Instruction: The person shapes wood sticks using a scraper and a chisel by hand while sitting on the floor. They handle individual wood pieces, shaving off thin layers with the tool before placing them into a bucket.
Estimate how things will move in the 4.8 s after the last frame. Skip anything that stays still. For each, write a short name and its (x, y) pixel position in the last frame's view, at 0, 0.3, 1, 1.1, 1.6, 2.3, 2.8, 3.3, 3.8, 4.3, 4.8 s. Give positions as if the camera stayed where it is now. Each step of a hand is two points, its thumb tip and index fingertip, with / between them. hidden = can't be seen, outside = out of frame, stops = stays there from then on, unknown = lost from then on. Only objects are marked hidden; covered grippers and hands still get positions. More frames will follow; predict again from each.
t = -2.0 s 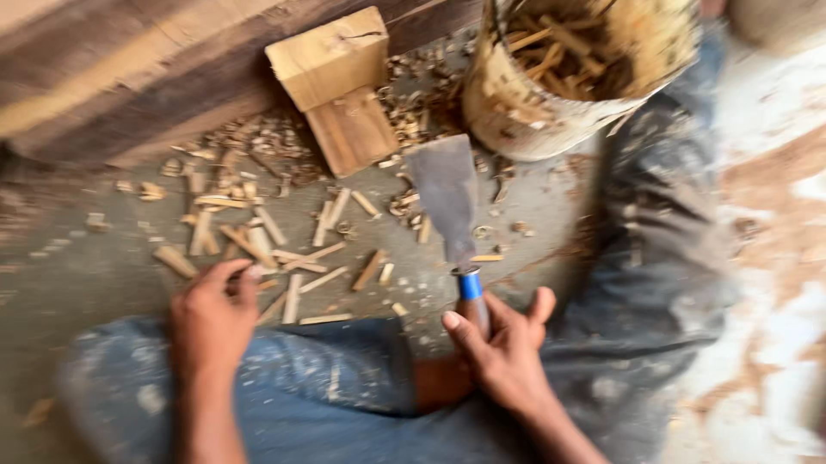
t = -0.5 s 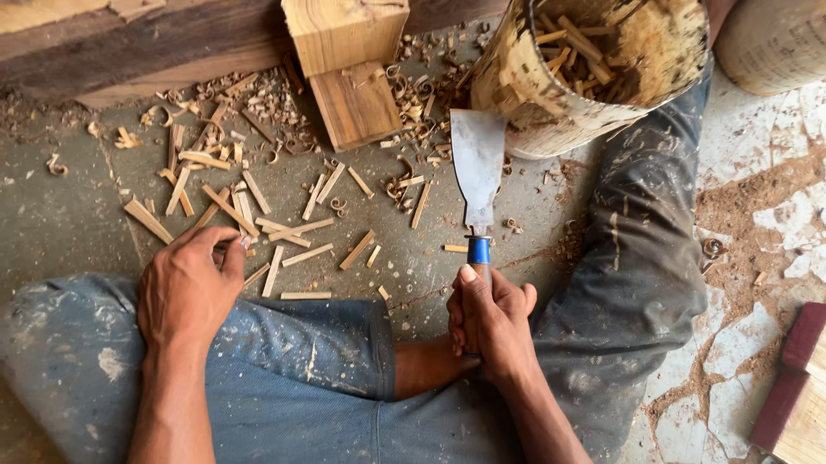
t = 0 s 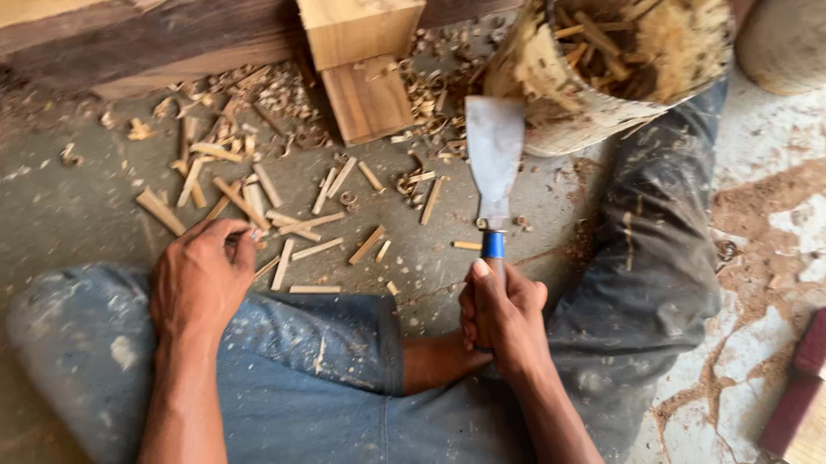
wide chisel with blue collar: (493, 217) (486, 209) (508, 215) (519, 217) (516, 222) (490, 223) (496, 223) (500, 209) (498, 216) (488, 219) (488, 219)
left hand: (247, 236)/(241, 231) (243, 235)/(239, 230) (240, 231)/(235, 224) (241, 229)/(236, 223) (237, 230)/(232, 226) (245, 228)/(239, 224) (244, 232)/(241, 226) (244, 233)/(240, 228) (244, 230)/(240, 226) (247, 233)/(242, 228) (227, 236)/(224, 231)
right hand: (476, 261)/(471, 287) (477, 246)/(468, 271) (492, 264)/(483, 291) (503, 264)/(490, 290) (500, 269)/(480, 294) (492, 262)/(470, 289) (497, 258)/(475, 281) (498, 254)/(474, 280) (497, 257)/(476, 284) (488, 253)/(469, 280) (479, 264)/(470, 289)

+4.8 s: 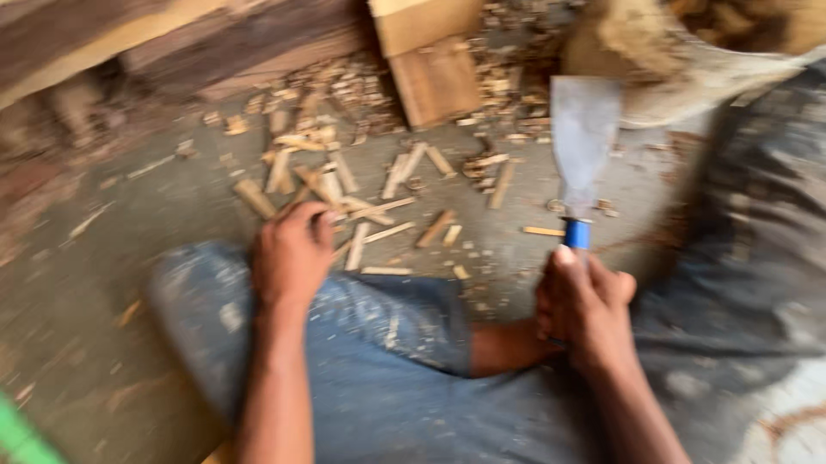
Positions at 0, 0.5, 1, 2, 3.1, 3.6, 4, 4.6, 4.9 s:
wide chisel with blue collar: (578, 206) (538, 225) (606, 208) (571, 213) (557, 214) (474, 217) (455, 205) (457, 195) (447, 183)
short pale wood stick: (343, 171) (343, 171) (343, 171) (343, 171) (419, 109) (414, 89) stops
left hand: (327, 214)/(325, 209) (316, 187)/(317, 177) (339, 186)/(340, 183) (330, 192)/(329, 188) (421, 85)/(412, 99) (392, 156)/(393, 166) (422, 172)/(421, 180) (435, 153)/(423, 174) (424, 138)/(416, 168)
right hand: (565, 252)/(553, 278) (521, 272)/(524, 291) (563, 256)/(555, 278) (557, 251)/(539, 267) (541, 255)/(524, 269) (488, 254)/(473, 272) (470, 229)/(459, 261) (468, 216)/(465, 261) (460, 202)/(459, 247)

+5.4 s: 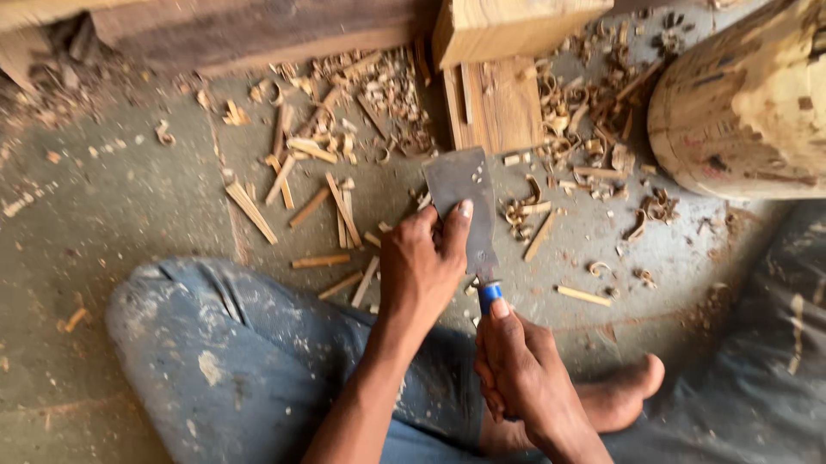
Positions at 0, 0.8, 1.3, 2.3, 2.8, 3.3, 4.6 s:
wide chisel with blue collar: (485, 269) (479, 234) (526, 263) (485, 271) (471, 237) (499, 249) (567, 281)
left hand: (465, 210)/(451, 235) (454, 176)/(438, 203) (453, 158)/(435, 181) (448, 185)/(431, 200) (453, 171)/(432, 189) (451, 166)/(437, 181) (479, 110)/(464, 105)
right hand: (501, 305)/(488, 358) (493, 269)/(490, 327) (541, 298)/(517, 343) (501, 305)/(480, 350) (484, 255)/(475, 315) (507, 275)/(494, 325) (615, 336)/(544, 351)

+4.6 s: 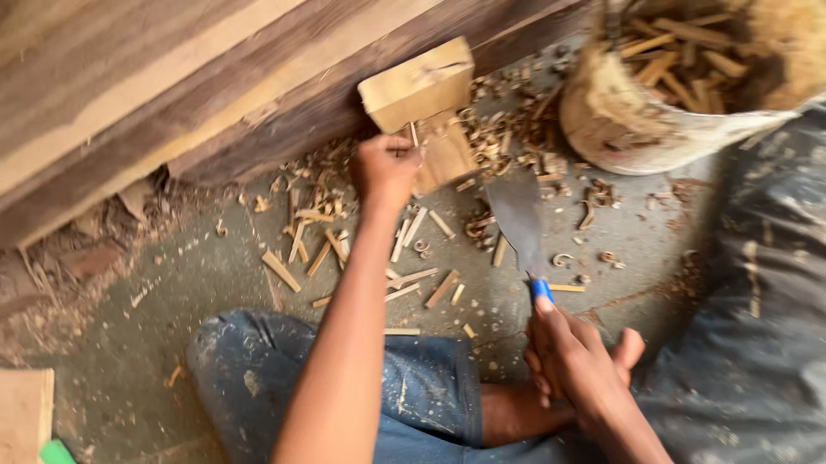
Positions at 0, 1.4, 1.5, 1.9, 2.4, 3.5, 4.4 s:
wide chisel with blue collar: (533, 267) (535, 272) (536, 279) (522, 288) (552, 286) (550, 285) (549, 274)
long brown wood stick: (338, 249) (338, 249) (338, 249) (336, 260) (337, 245) (385, 226) (385, 226)
flat pale wood stick: (344, 268) (344, 268) (344, 268) (344, 268) (344, 268) (368, 255) hidden
left hand: (430, 150)/(420, 149) (325, 256)/(322, 252) (340, 260)/(332, 259) (360, 268)/(349, 273) (341, 258)/(345, 252) (366, 270)/(360, 264) (459, 145)/(464, 141)
right hand: (583, 306)/(530, 332) (534, 316)/(539, 345) (530, 336)/(541, 366) (519, 338)/(530, 357) (540, 334)/(545, 349) (540, 331)/(547, 347) (535, 326)/(534, 336)

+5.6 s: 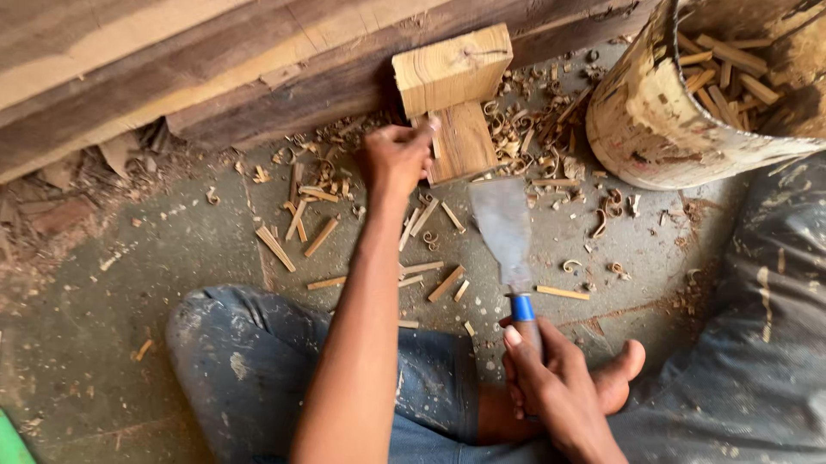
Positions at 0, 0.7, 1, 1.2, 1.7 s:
wide chisel with blue collar: (518, 284) (461, 270) (464, 264) (468, 258) (466, 230)
flat pale wood stick: (430, 139) (449, 138) (449, 138) (449, 138) hidden
left hand: (428, 124)/(420, 140) (435, 214)/(429, 217) (434, 211)/(429, 224) (432, 206)/(427, 229) (434, 172)/(430, 197)
right hand: (512, 332)/(502, 331) (473, 300)/(459, 323) (476, 288)/(470, 332) (480, 284)/(477, 329) (482, 251)/(486, 303)

